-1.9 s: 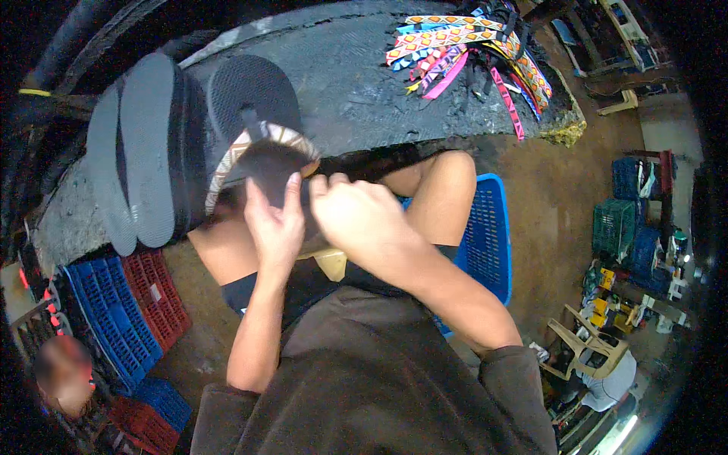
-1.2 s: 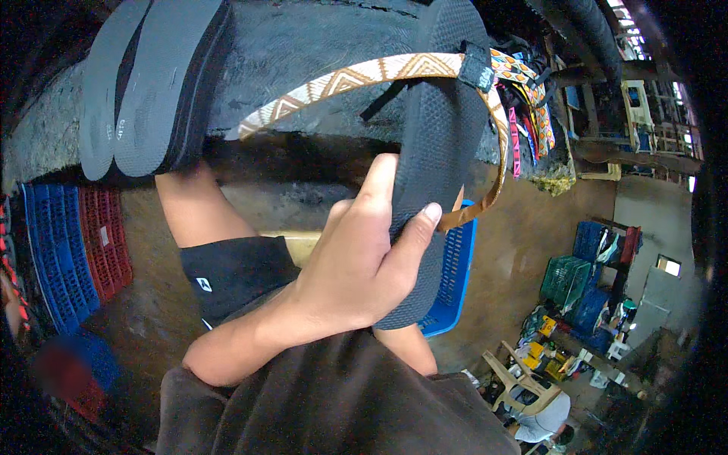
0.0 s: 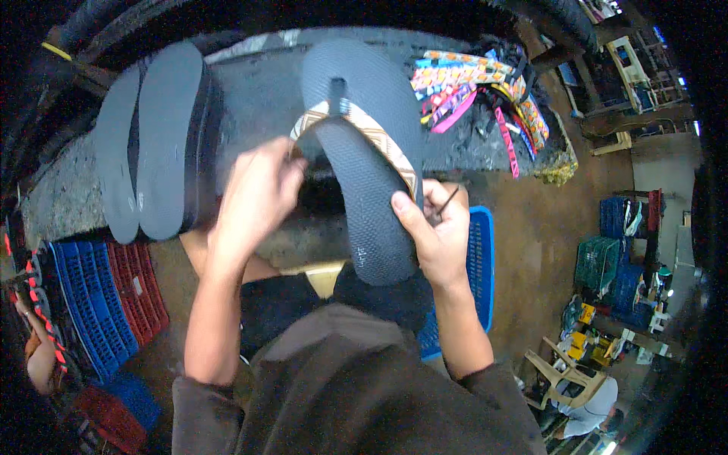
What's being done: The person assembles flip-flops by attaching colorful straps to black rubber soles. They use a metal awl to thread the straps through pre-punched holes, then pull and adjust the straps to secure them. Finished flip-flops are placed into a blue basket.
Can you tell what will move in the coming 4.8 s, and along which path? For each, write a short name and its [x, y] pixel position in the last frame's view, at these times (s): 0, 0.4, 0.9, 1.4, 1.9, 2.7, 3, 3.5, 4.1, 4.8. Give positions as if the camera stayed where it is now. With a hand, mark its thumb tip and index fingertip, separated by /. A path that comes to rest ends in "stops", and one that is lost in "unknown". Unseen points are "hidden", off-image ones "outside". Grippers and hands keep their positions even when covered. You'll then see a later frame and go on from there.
black flip-flop with brown zigzag strap: [364, 159] [353, 160] [319, 160] [318, 162] [311, 147] [394, 163] [387, 158] [447, 153] [403, 255] [447, 238]
metal awl with wooden handle: [441, 206] [428, 205] [400, 203] [342, 224] hidden hidden hidden hidden hidden hidden
left hand: [312, 157]/[300, 136] [335, 213]/[315, 202] [306, 195]/[315, 192] [315, 198]/[321, 197] [316, 194]/[314, 191] [321, 222]/[346, 210] [320, 219]/[339, 198] [436, 242]/[425, 227] [433, 289]/[439, 277] [440, 295]/[445, 284]
right hand: [396, 201]/[396, 196] [386, 196]/[384, 191] [380, 189]/[386, 161] [343, 240]/[350, 217] [327, 228]/[329, 212] [371, 209]/[348, 194] [367, 222]/[343, 211] [442, 260]/[424, 234] [403, 256]/[392, 258] [471, 240]/[468, 239]

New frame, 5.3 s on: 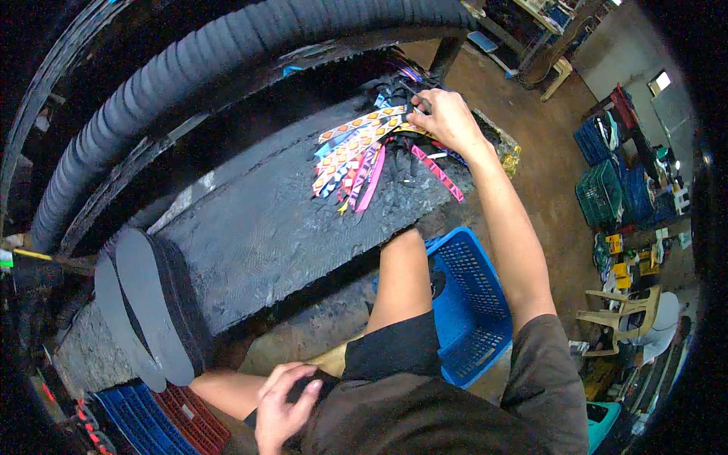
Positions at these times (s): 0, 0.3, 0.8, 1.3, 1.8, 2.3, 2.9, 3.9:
metal awl with wooden handle: hidden hidden hidden hidden [332, 261] [323, 287] [315, 312] [297, 322]
black rubber sole: [117, 318] [117, 318] [117, 305] [357, 398] [368, 397] [332, 376] [306, 374] [295, 361]
white strap with orange diamonds: [381, 117] [450, 107] [484, 97] [326, 167] [292, 241] [331, 366] [323, 378] [310, 374]
left hand: [318, 384]/[311, 370] [159, 367]/[145, 352] [128, 308]/[97, 308] [370, 394]/[367, 327] [370, 372]/[378, 328] [311, 320]/[306, 290] [317, 349]/[276, 315] [314, 350]/[275, 316]
right hand: [412, 119]/[419, 105] [438, 74]/[441, 64] [475, 55]/[466, 53] [342, 181]/[355, 172] [339, 257]/[314, 244] [366, 369]/[346, 357] [294, 338]/[297, 319] [277, 347]/[276, 328]

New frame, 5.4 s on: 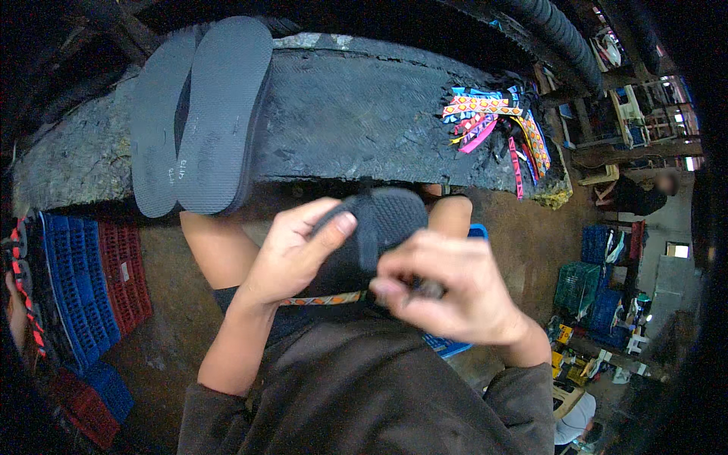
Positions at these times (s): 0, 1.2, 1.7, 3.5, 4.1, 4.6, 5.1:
metal awl with wooden handle: [423, 287] [364, 206] [428, 226] [421, 259] [429, 228] [415, 263] [440, 213]
black rubber sole: [358, 250] [345, 227] [345, 239] [376, 265] [369, 253] [355, 218] [366, 176]
white strap with orange diamonds: [358, 296] [355, 251] [383, 252] [429, 291] [418, 258] [360, 206] [380, 121]
left hand: [353, 219]/[366, 215] [349, 201]/[344, 194] [355, 245]/[352, 228] [377, 246]/[376, 238] [371, 222]/[369, 227] [361, 270]/[360, 247] [385, 227]/[369, 189]
right hand: [385, 292]/[386, 272] [374, 229]/[374, 206] [441, 254]/[444, 234] [414, 269]/[420, 255] [400, 237]/[392, 234] [386, 287]/[385, 272] [397, 209]/[409, 187]

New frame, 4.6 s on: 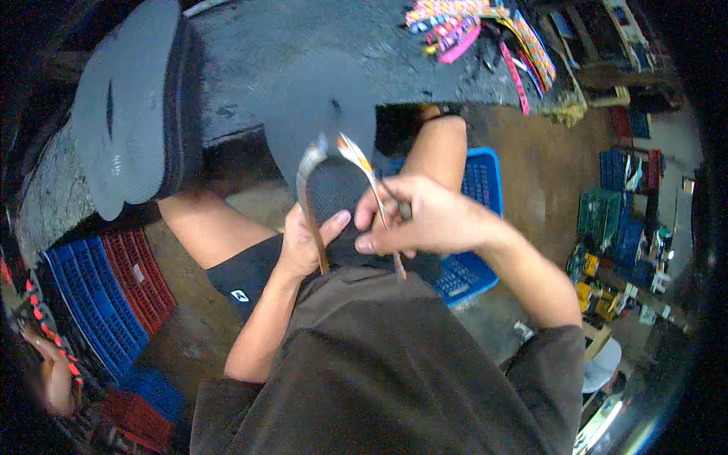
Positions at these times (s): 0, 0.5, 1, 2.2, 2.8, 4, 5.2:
metal awl with wooden handle: [398, 202] [416, 135] [346, 140] hidden [436, 174] [442, 130] hidden
black rubber sole: [328, 159] [310, 105] [294, 93] [447, 138] [362, 102] [345, 64] [314, 83]
white strap with orange diamonds: [331, 146] [304, 36] [299, 31] outside [397, 21] [336, 12] [312, 54]
left hand: [345, 218]/[340, 191] [349, 164]/[325, 123] [318, 126]/[302, 111] [445, 194]/[425, 178] [374, 166]/[361, 153] [317, 155]/[293, 128] [308, 140]/[305, 140]
right hand: [364, 237]/[363, 218] [358, 139]/[370, 109] [359, 164]/[352, 132] [400, 224]/[394, 198] [385, 175]/[389, 154] [373, 133]/[391, 121] [335, 181]/[339, 164]

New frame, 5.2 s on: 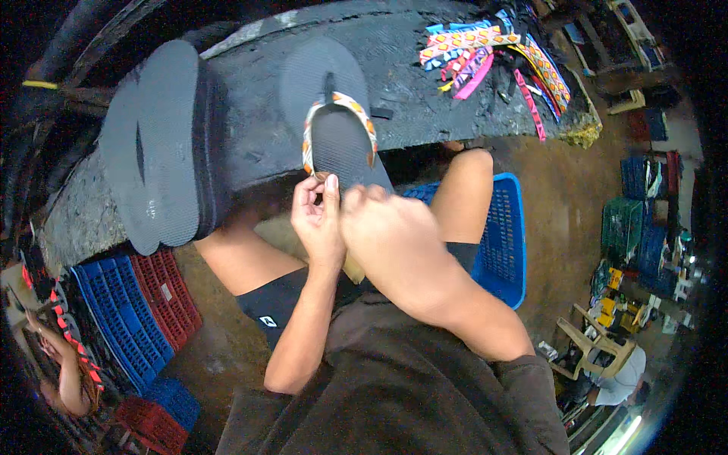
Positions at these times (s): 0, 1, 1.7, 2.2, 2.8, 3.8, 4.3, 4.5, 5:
metal awl with wooden handle: hidden [478, 194] hidden hidden hidden [629, 56] [477, 128] [399, 171] [411, 249]
black rubber sole: [336, 131] [432, 112] [444, 254] [436, 251] [522, 237] hidden hidden hidden hidden
white strap with orange diamonds: [332, 99] [465, 69] [456, 252] [442, 251] [524, 236] hidden hidden hidden hidden
black rubber sole: [168, 142] [168, 142] hidden hidden [171, 118] [506, 254] [370, 229] [357, 252] [367, 217]
white strap with orange diamonds: hidden hidden hidden hidden [519, 42] [582, 27] [375, 258] [373, 268] [368, 282]
left hand: [333, 180]/[330, 180] [351, 173]/[342, 150] [478, 239]/[482, 230] [464, 233]/[470, 227] [184, 101]/[147, 75] [536, 231]/[543, 163] [367, 198]/[354, 148] [358, 220]/[328, 158] [329, 217]/[345, 175]
right hand: [359, 226]/[362, 208] [443, 171]/[425, 153] [439, 255]/[434, 259] [423, 251]/[419, 258] [529, 59]/[534, 40] [590, 48]/[587, 39] [392, 248]/[383, 216] [366, 199]/[363, 165] [364, 238]/[366, 221]

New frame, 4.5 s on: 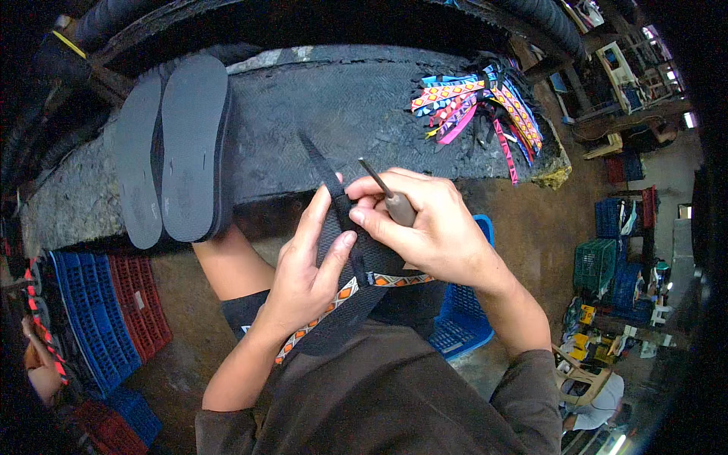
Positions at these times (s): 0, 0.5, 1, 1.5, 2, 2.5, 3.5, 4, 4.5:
metal awl with wooden handle: [391, 198] [398, 261] [416, 209] [347, 214] [386, 242] [376, 288] [344, 312] [334, 286] [328, 305]
black rubber sole: [347, 267] [356, 236] [357, 224] [343, 240] [336, 255] [350, 293] [354, 338] [333, 325] [325, 282]
white strap with orange diamonds: [362, 280] [359, 290] [365, 273] [353, 261] [350, 273] [338, 276] [311, 284] [324, 282] [343, 296]
left hand: [351, 238]/[331, 183] [328, 232]/[343, 199] [360, 219]/[354, 202] [332, 209]/[329, 198] [337, 257]/[334, 231] [347, 316]/[355, 306] [346, 341]/[353, 330] [324, 324]/[329, 308] [294, 305]/[313, 259]
right hand: [362, 218]/[361, 190] [359, 251]/[362, 235] [370, 213]/[373, 198] [365, 240]/[361, 216] [398, 266]/[398, 237] [404, 293]/[398, 277] [368, 312]/[347, 299] [327, 265]/[332, 262] [326, 303]/[339, 281]

